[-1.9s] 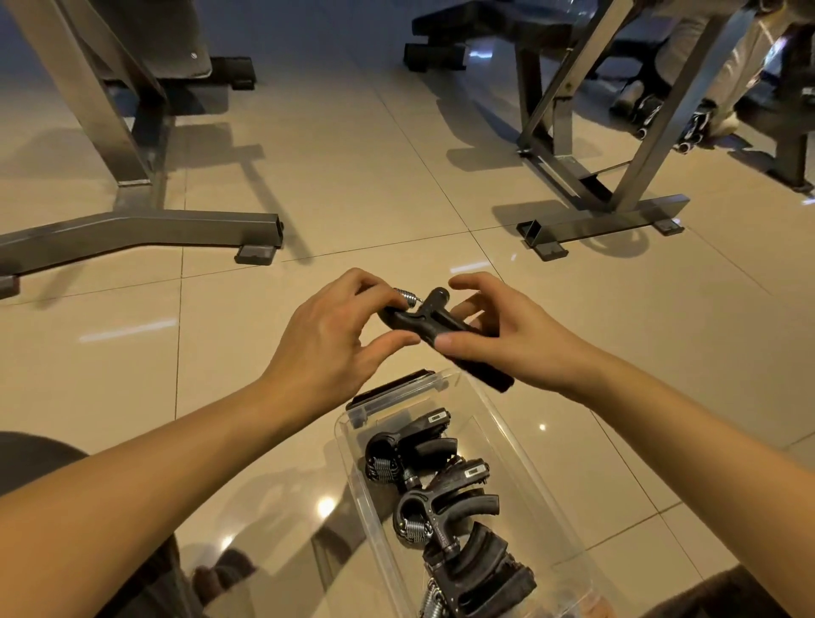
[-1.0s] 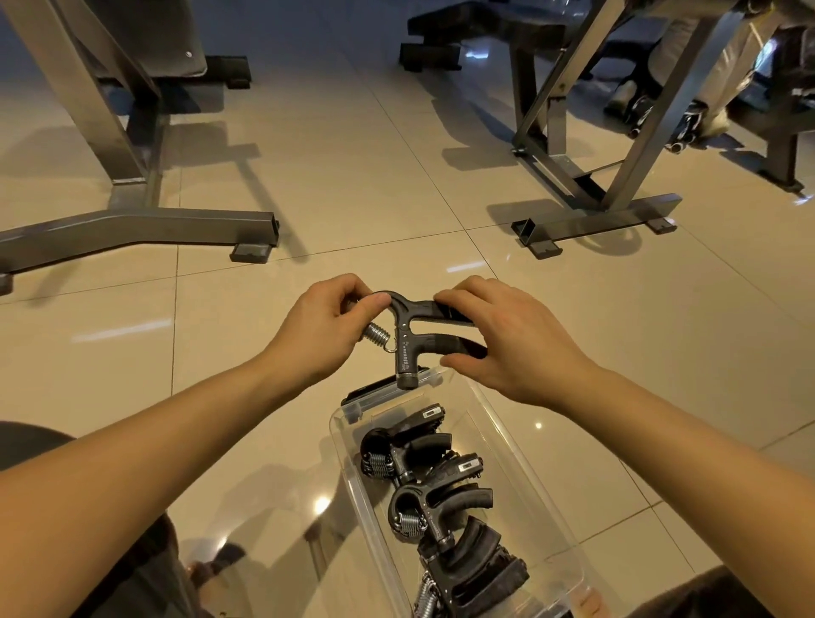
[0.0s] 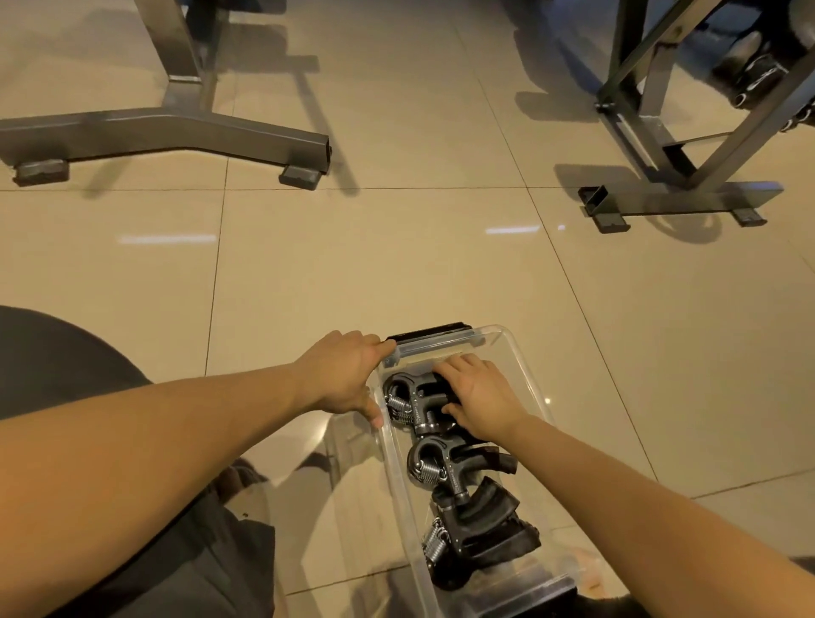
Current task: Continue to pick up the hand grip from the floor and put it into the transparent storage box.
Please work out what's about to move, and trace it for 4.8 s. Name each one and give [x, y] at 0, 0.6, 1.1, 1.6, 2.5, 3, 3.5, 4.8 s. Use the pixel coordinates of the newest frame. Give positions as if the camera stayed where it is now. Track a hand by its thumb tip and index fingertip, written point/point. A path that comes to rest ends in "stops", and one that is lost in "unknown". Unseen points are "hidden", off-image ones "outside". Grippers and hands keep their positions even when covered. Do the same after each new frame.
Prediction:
transparent storage box: [471, 478] [466, 482] [458, 490] [451, 490] stops
left hand: [385, 427]/[390, 354] [386, 426]/[389, 348] [392, 451]/[391, 366] [199, 608]/[189, 499] unknown
right hand: [445, 410]/[434, 368] [449, 405]/[446, 361] [453, 402]/[468, 356] [248, 558]/[281, 478] unknown

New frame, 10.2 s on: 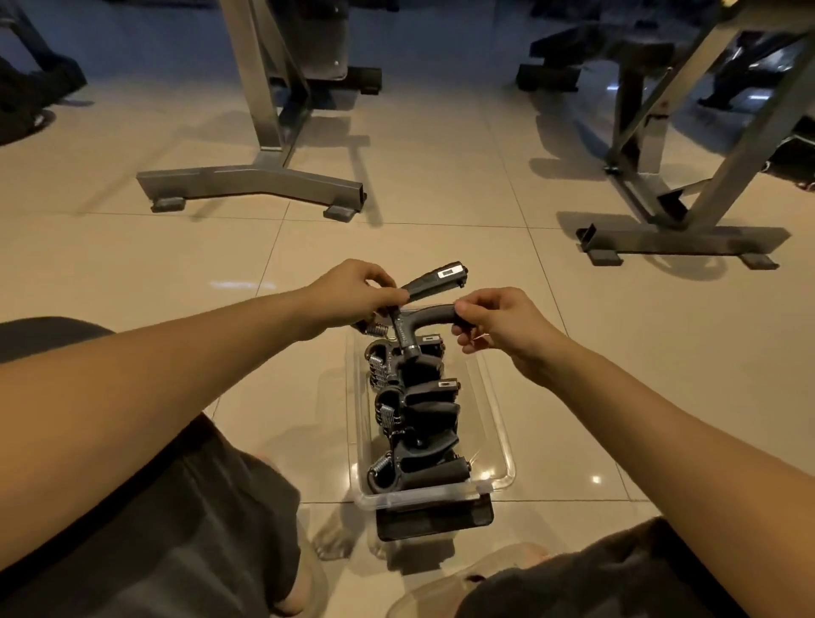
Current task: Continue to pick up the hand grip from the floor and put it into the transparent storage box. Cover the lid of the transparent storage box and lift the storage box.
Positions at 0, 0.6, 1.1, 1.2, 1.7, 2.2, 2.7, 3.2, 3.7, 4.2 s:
black hand grip: [413, 307] [406, 328] [411, 372] [416, 384] [406, 401] [410, 407] hidden hidden hidden hidden
left hand: [411, 296]/[405, 292] [373, 326]/[380, 322] [378, 363]/[369, 340] [362, 401]/[356, 343] [356, 430]/[351, 364] [401, 403]/[400, 346] [652, 448]/[625, 403] outside outside outside
right hand: [460, 306]/[450, 313] [437, 336]/[456, 317] [435, 389]/[426, 349] [443, 400]/[428, 361] [434, 413]/[420, 378] [476, 343]/[480, 307] outside outside outside outside

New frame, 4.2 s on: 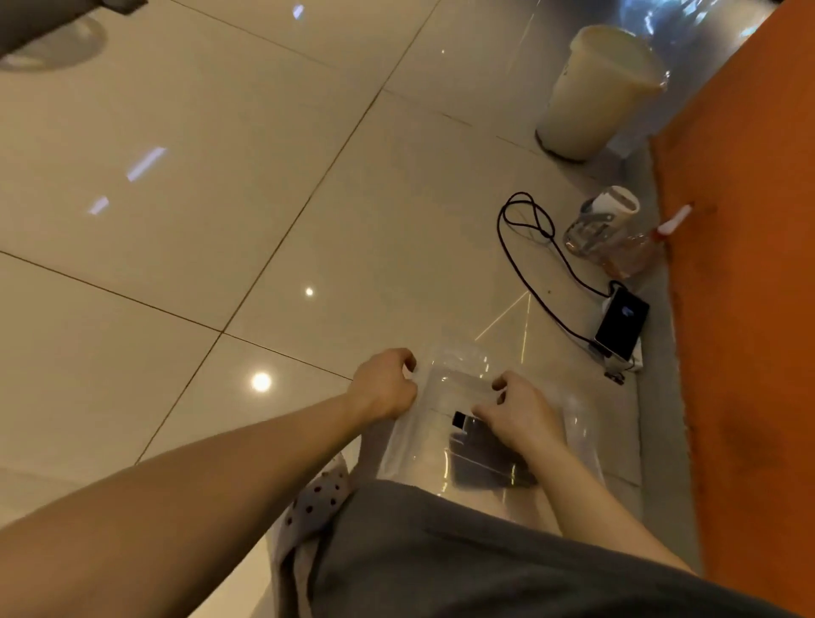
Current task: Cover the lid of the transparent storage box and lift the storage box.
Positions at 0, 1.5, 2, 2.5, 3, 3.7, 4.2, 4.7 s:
transparent lid with black handle: [481, 440] hidden outside outside outside outside outside outside
right hand: [478, 405]/[493, 382] outside outside outside outside outside outside outside

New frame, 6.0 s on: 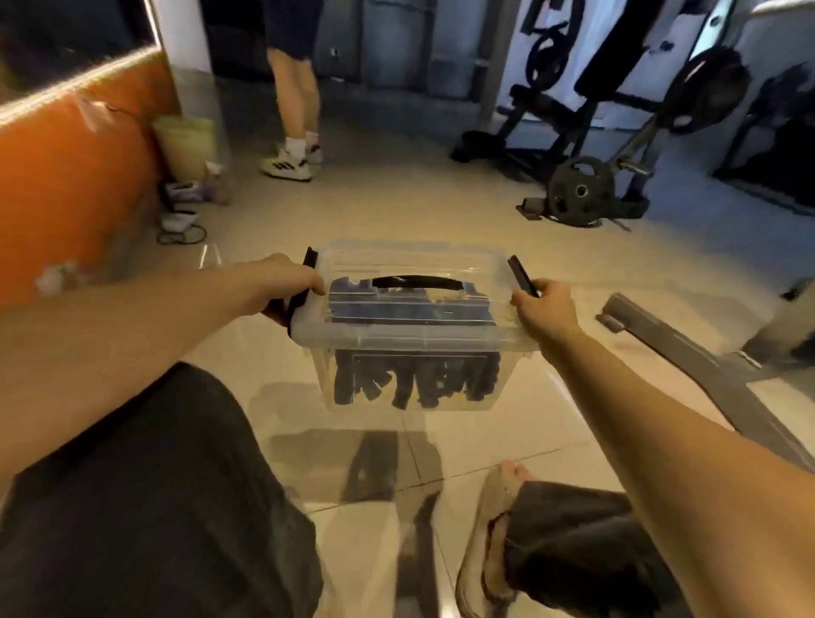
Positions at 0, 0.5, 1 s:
transparent storage box: [413, 350] [234, 365] [130, 394]
transparent lid with black handle: [413, 293] [221, 347] [118, 396]
left hand: [328, 292]/[312, 293] [130, 397]/[116, 407] [44, 469]/[20, 475]
right hand: [511, 293]/[520, 287] [294, 304]/[293, 292] [205, 343]/[201, 333]

